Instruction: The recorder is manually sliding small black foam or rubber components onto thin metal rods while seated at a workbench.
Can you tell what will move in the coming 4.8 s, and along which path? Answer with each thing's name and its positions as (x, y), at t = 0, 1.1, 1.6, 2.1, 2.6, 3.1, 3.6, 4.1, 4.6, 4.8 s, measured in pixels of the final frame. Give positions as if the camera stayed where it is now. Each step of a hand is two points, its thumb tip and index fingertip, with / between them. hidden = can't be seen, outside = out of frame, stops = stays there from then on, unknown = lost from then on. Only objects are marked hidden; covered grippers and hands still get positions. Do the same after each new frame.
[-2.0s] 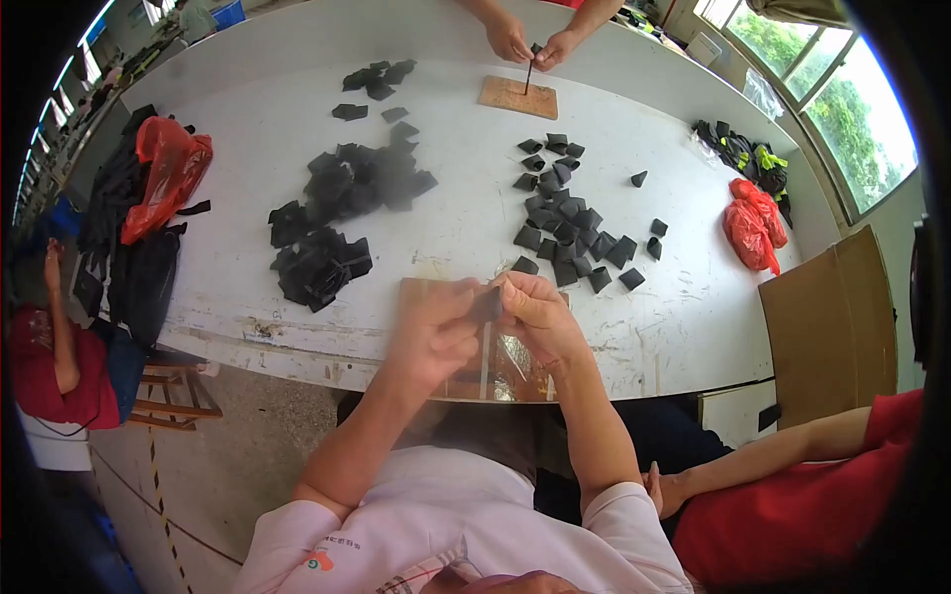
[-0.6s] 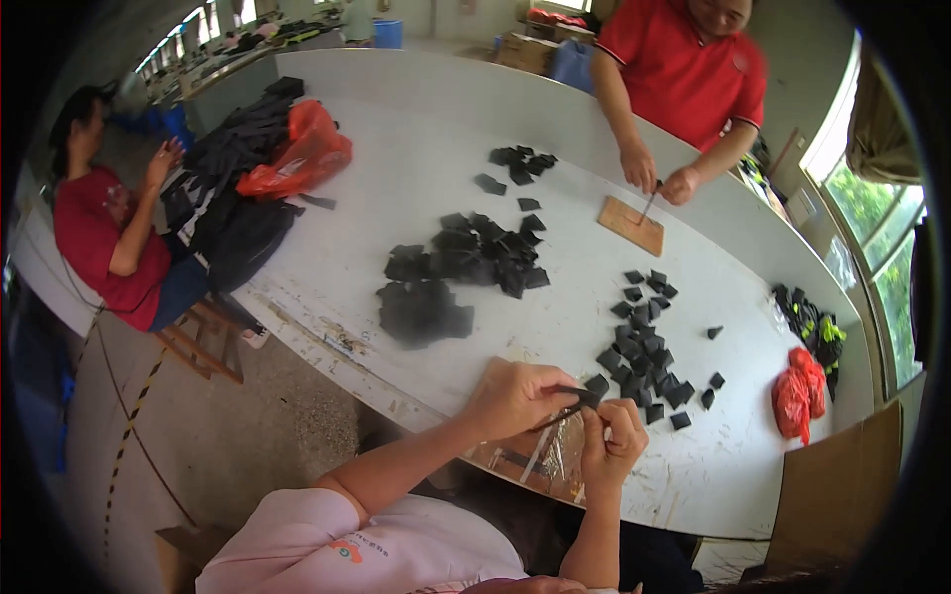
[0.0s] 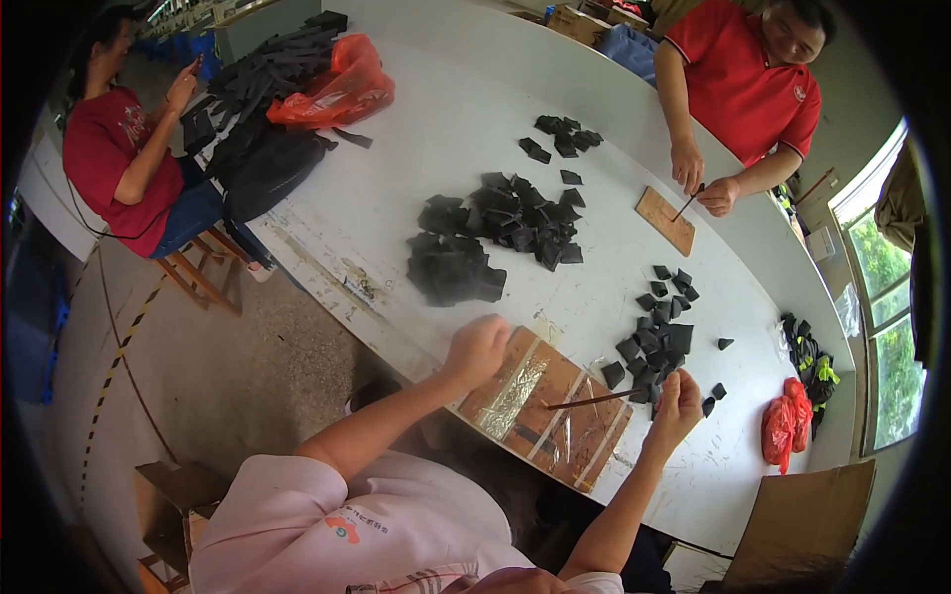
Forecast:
black folded fabric piece: hidden (501, 291) (523, 418) (522, 457) (560, 454) (561, 446) (543, 449) (549, 460) (585, 448) (627, 400)
left hand: (505, 332)/(501, 334) (504, 281)/(499, 290) (515, 397)/(514, 404) (517, 435)/(513, 443) (547, 445)/(553, 445) (550, 453)/(544, 453) (541, 443)/(549, 424) (540, 448)/(542, 446) (579, 424)/(593, 421) (615, 373)/(627, 366)
right hand: (675, 372)/(670, 374) (587, 426)/(587, 428) (569, 454)/(572, 451) (521, 528)/(525, 532) (521, 536)/(517, 542) (556, 461)/(562, 458) (550, 453)/(559, 451) (569, 462)/(558, 471) (612, 441)/(592, 452) (658, 393)/(638, 409)

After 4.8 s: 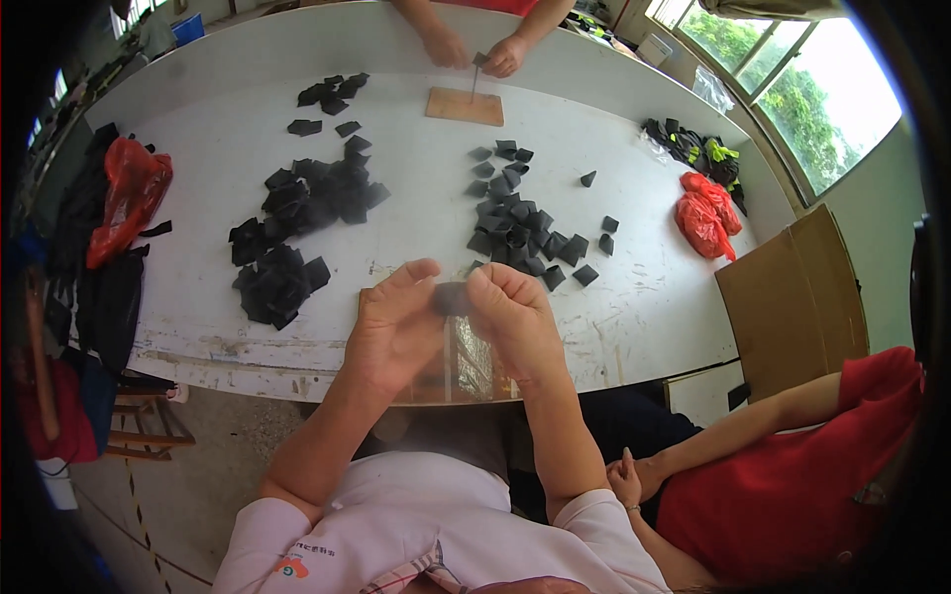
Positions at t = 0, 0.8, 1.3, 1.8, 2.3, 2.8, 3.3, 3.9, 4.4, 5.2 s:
black folded fabric piece: (452, 298) (440, 307) (451, 311) (431, 301) (420, 294) (413, 304) hidden hidden hidden hidden
black folded fabric piece: hidden hidden hidden hidden hidden hidden hidden (327, 265) (415, 389) (446, 392)
black folded fabric piece: hidden hidden hidden hidden hidden hidden (312, 274) (334, 269) (348, 281) (348, 281)
left hand: (422, 281)/(431, 265) (424, 299)/(425, 286) (435, 299)/(444, 279) (402, 295)/(402, 290) (428, 296)/(426, 289) (417, 311)/(416, 315) (332, 299)/(332, 297) (328, 263)/(321, 266) (441, 392)/(428, 366) (429, 382)/(434, 382)
right hand: (479, 271)/(471, 300) (450, 284)/(451, 309) (428, 330)/(455, 292) (451, 315)/(451, 307) (440, 308)/(449, 295) (438, 313)/(444, 301) (517, 312)/(519, 310) (499, 331)/(501, 330) (431, 380)/(424, 372) (455, 367)/(453, 366)

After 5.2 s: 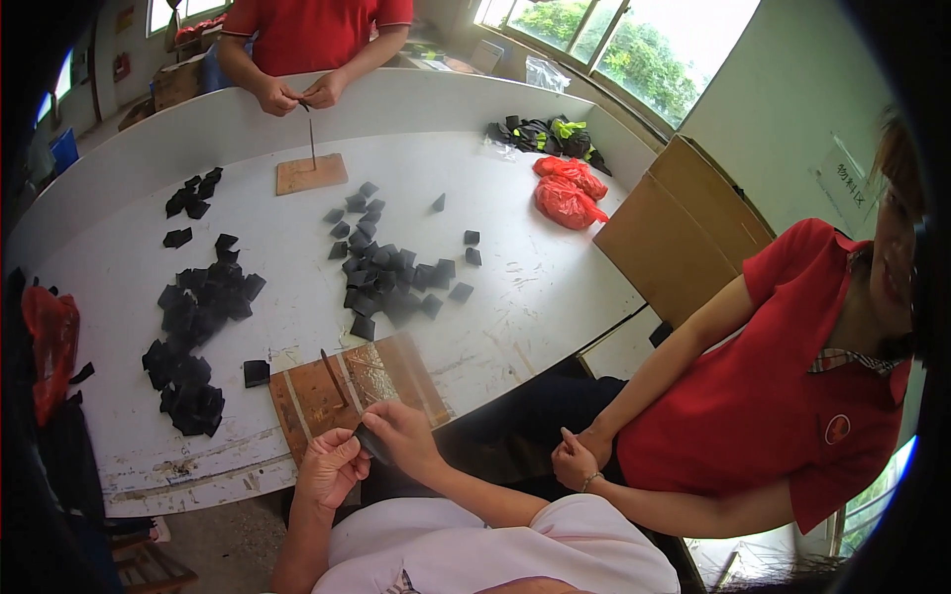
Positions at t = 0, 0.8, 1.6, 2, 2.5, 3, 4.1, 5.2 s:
black folded fabric piece: (370, 443) (366, 441) (348, 423) (358, 424) (330, 366) (340, 370) (335, 368) (344, 371)
left hand: (351, 439)/(356, 438) (343, 429)/(348, 428) (331, 430)/(328, 423) (341, 424)/(338, 412) (306, 364)/(308, 353) (324, 362)/(324, 345) (325, 374)/(319, 367) (328, 370)/(323, 363)
right hand: (368, 417)/(367, 417) (363, 414)/(362, 415) (360, 433)/(356, 420) (360, 417)/(359, 420) (329, 341)/(340, 366) (336, 372)/(342, 346) (342, 367)/(340, 362) (341, 378)/(338, 368)

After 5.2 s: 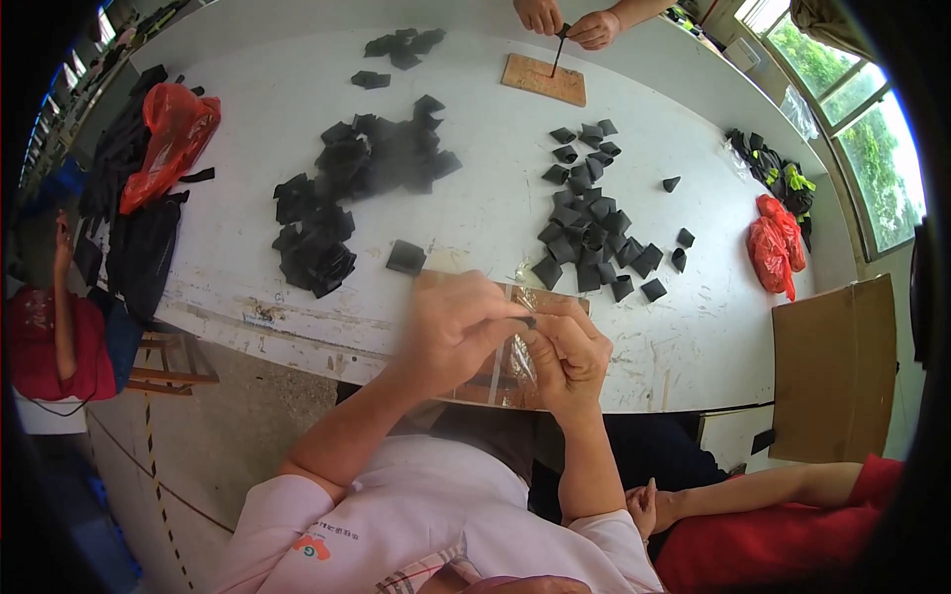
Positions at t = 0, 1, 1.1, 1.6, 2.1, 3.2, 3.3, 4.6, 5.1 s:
black folded fabric piece: (525, 321) (528, 270) stops
black folded fabric piece: (406, 257) (495, 364) (507, 366) (493, 358) (500, 375) (521, 323) (516, 324) (512, 324) (505, 305)
left hand: (521, 323)/(520, 313) (486, 375)/(490, 344) (482, 375)/(486, 348) (485, 376)/(480, 373) (487, 379)/(492, 359) (493, 312)/(499, 290) (498, 307)/(505, 265) (476, 311)/(483, 316) (467, 296)/(475, 290)
right hand: (524, 333)/(530, 322) (508, 360)/(498, 360) (520, 358)/(510, 362) (491, 376)/(503, 360) (506, 366)/(504, 364) (525, 295)/(529, 326) (532, 292)/(529, 306) (516, 339)/(526, 318) (700, 346)/(696, 260)

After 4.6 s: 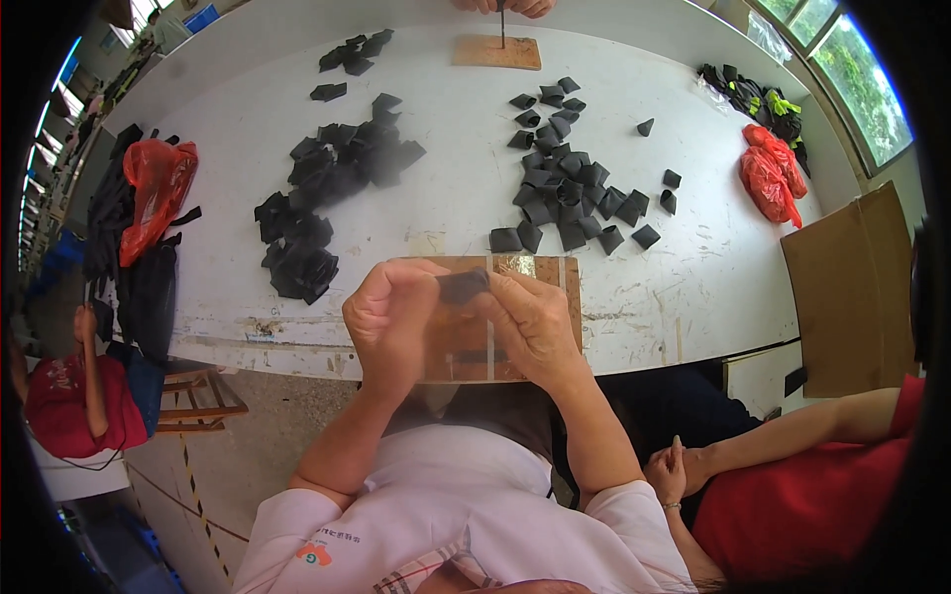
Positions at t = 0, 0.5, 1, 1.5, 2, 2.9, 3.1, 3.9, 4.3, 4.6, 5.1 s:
black folded fabric piece: (464, 285) (456, 269) (461, 273) (460, 279) (464, 281) (562, 159) hidden hidden hidden hidden hidden
black folded fabric piece: hidden hidden hidden hidden hidden hidden hidden (438, 306) (446, 339) (452, 337) (460, 331)
left hand: (425, 278)/(433, 283) (412, 265)/(420, 259) (459, 280)/(459, 260) (461, 291)/(457, 278) (463, 291)/(461, 276) (314, 258)/(295, 250) (303, 258)/(298, 252) (379, 297)/(368, 279) (425, 329)/(431, 332) (435, 345)/(435, 347) (436, 336)/(436, 327)
right hand: (476, 301)/(482, 278) (631, 249)/(613, 159) (478, 293)/(484, 259) (482, 292)/(476, 274) (492, 289)/(483, 269) (606, 204)/(591, 198) (511, 314)/(503, 316) (440, 313)/(431, 318) (446, 339)/(435, 346) (465, 339)/(473, 331) (471, 335)/(471, 329)

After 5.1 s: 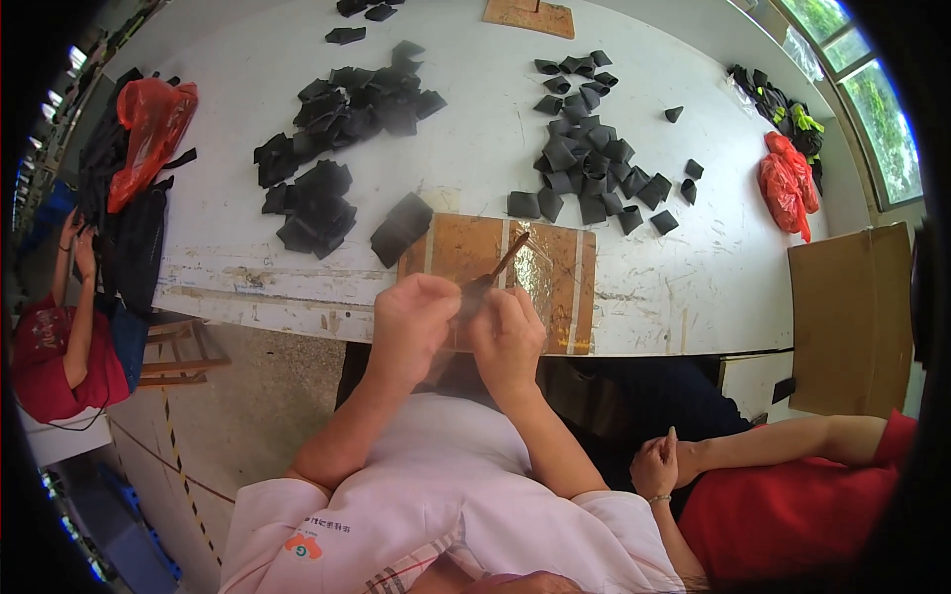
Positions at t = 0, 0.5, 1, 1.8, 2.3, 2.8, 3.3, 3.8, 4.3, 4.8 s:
black folded fabric piece: (474, 300) (487, 312) (505, 253) (499, 240) (500, 241) (514, 228) (506, 282) (500, 299) hidden hidden
black folded fabric piece: (401, 229) (401, 229) (401, 229) (401, 229) (401, 229) (401, 229) (401, 229) (401, 229) (402, 217) (484, 331)
left hand: (447, 303)/(448, 294) (458, 313)/(465, 273) (477, 241)/(493, 223) (465, 227)/(477, 214) (483, 234)/(494, 217) (490, 245)/(491, 220) (491, 300)/(484, 292) (479, 301)/(480, 294) (400, 204)/(391, 202) (461, 301)/(467, 295)
right hand: (484, 305)/(485, 299) (510, 301)/(502, 318) (530, 227)/(521, 260) (500, 272)/(527, 235) (517, 258)/(529, 257) (531, 244)/(545, 251) (528, 306)/(523, 324) (512, 319)/(510, 313) (548, 287)/(547, 287) (489, 311)/(476, 313)

